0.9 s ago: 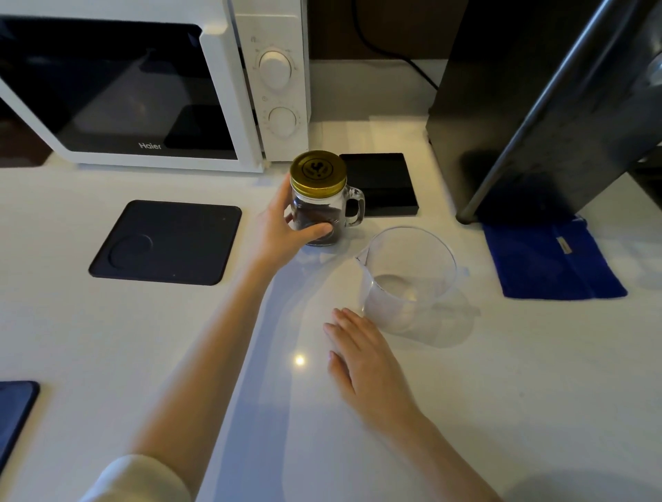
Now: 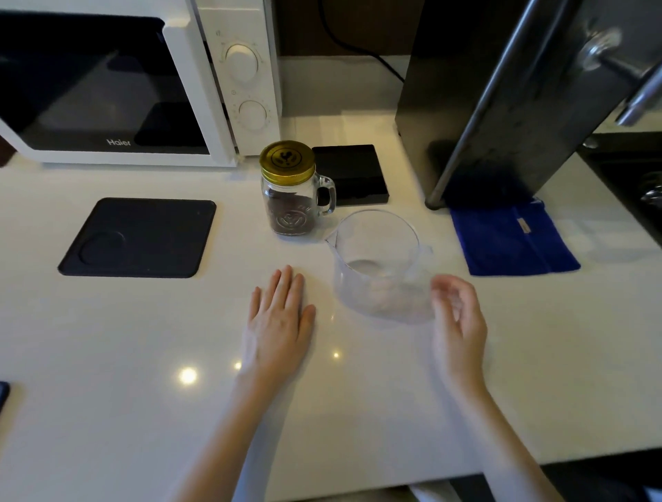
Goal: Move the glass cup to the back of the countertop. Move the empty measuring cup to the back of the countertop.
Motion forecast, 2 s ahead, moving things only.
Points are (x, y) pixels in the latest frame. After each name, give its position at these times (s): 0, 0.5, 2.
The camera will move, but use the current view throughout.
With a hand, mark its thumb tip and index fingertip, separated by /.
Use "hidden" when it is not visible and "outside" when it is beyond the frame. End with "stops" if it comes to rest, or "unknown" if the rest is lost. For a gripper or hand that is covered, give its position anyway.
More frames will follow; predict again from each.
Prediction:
clear plastic measuring cup: (374, 261) (373, 257) (370, 197)
right hand: (432, 289)/(429, 278) (424, 242)/(425, 267) (418, 180)/(411, 195)

